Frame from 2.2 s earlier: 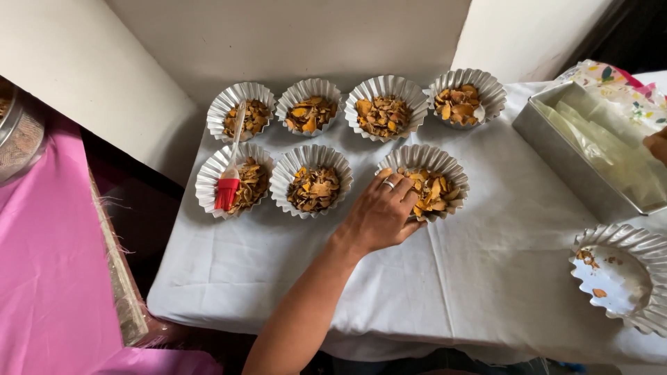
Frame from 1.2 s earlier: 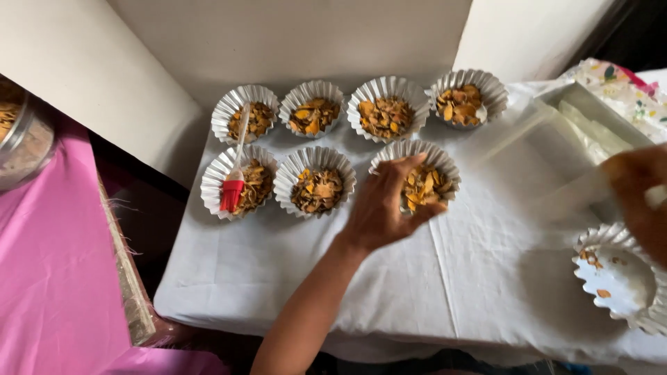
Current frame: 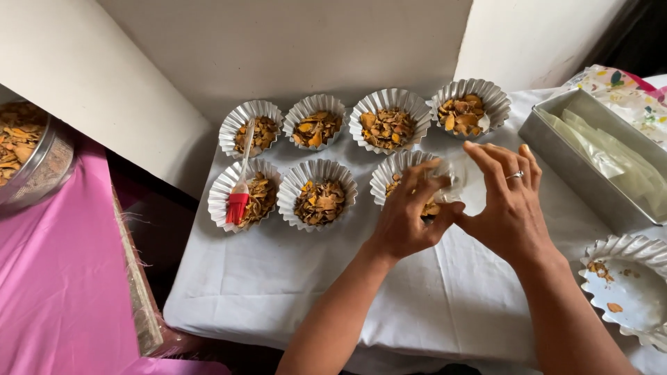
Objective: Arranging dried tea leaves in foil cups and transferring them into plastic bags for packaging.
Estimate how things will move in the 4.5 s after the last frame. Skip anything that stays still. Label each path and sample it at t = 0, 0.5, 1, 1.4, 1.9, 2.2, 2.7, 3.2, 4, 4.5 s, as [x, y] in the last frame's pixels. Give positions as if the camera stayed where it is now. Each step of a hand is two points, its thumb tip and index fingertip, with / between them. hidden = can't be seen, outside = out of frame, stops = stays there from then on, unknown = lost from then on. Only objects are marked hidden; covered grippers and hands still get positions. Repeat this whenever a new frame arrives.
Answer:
fluted foil cup: [413, 185] [413, 185] [417, 190] [418, 190] [424, 198] [424, 198] [424, 198] [424, 198] [418, 188] [418, 189]
small clear plastic bag: [459, 179] [475, 171] [472, 175] [470, 175] [455, 178] [455, 179] [452, 181] [451, 178] [477, 164] [474, 168]
handful of dried leaves: hidden hidden hidden [418, 190] [418, 164] [421, 167] [425, 176] [423, 177] [472, 164] [466, 170]
left hand: [460, 207]/[452, 181] [417, 184]/[408, 170] [398, 204]/[409, 196] [398, 202]/[416, 177] [436, 164]/[429, 157] [441, 169]/[434, 158] [427, 175]/[432, 152] [438, 169]/[442, 160] [430, 208]/[421, 182] [430, 201]/[424, 188]
right hand: [452, 200]/[468, 148] [464, 194]/[480, 137] [461, 198]/[478, 141] [461, 200]/[477, 142] [444, 209]/[464, 144] [443, 206]/[462, 144] [440, 207]/[461, 146] [435, 205]/[460, 146] [459, 192]/[497, 132] [456, 195]/[488, 138]

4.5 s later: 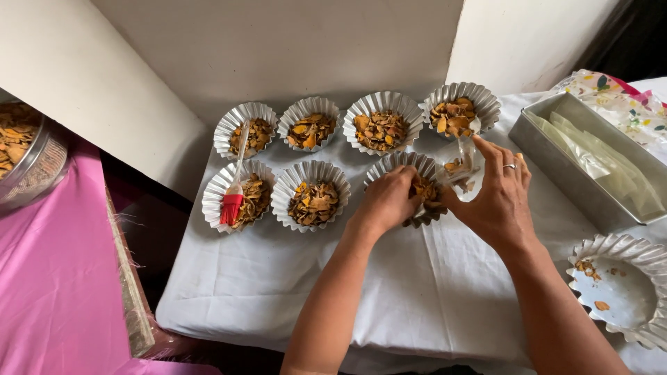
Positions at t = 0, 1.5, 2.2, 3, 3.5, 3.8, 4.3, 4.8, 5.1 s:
small clear plastic bag: [463, 167] [441, 177] [447, 176] [448, 176] [456, 170] stops
handful of dried leaves: [419, 187] [410, 163] [418, 173] [420, 188] hidden hidden hidden hidden hidden
left hand: [421, 199]/[415, 187] [423, 162]/[415, 152] [436, 169]/[436, 161] [452, 199]/[442, 181] [433, 170]/[436, 160] [411, 217]/[410, 192] [407, 193]/[406, 183] [415, 200]/[413, 185] [417, 200]/[412, 184]
right hand: [445, 193]/[476, 137] [426, 199]/[450, 145] [428, 198]/[459, 145] [434, 199]/[456, 145] [438, 187]/[465, 136] [439, 185]/[475, 131] [438, 189]/[469, 133] stops

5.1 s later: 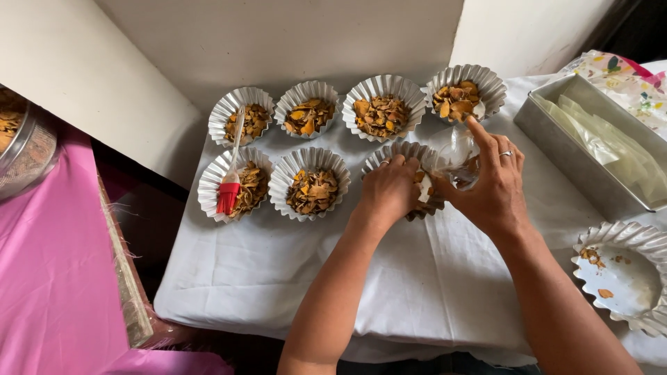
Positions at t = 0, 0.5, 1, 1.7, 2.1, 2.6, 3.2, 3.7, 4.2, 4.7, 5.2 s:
small clear plastic bag: [456, 155] [456, 159] [455, 157] [448, 168] [449, 166] [450, 166] [456, 160] [454, 163] [450, 164] [445, 170] [448, 172]
handful of dried leaves: hidden [414, 178] [415, 179] [413, 148] [427, 155] [434, 163] [448, 158] hidden hidden hidden hidden
handful of dried leaves: hidden hidden hidden hidden hidden hidden hidden [417, 180] [398, 146] [409, 155] [415, 167]
left hand: [418, 190]/[413, 174] [408, 191]/[404, 177] [407, 190]/[404, 177] [433, 154]/[427, 130] [420, 152]/[433, 131] [422, 162]/[435, 147] [415, 171]/[412, 168] [406, 190]/[412, 174] [406, 157]/[406, 132] [422, 166]/[419, 138] [432, 165]/[437, 156]
right hand: [439, 179]/[471, 119] [440, 179]/[462, 123] [438, 180]/[462, 123] [427, 191]/[453, 130] [432, 188]/[459, 129] [434, 187]/[460, 128] [440, 179]/[469, 125] [434, 181]/[460, 125] [439, 185]/[459, 129] [435, 188]/[449, 133] [434, 185]/[451, 134]

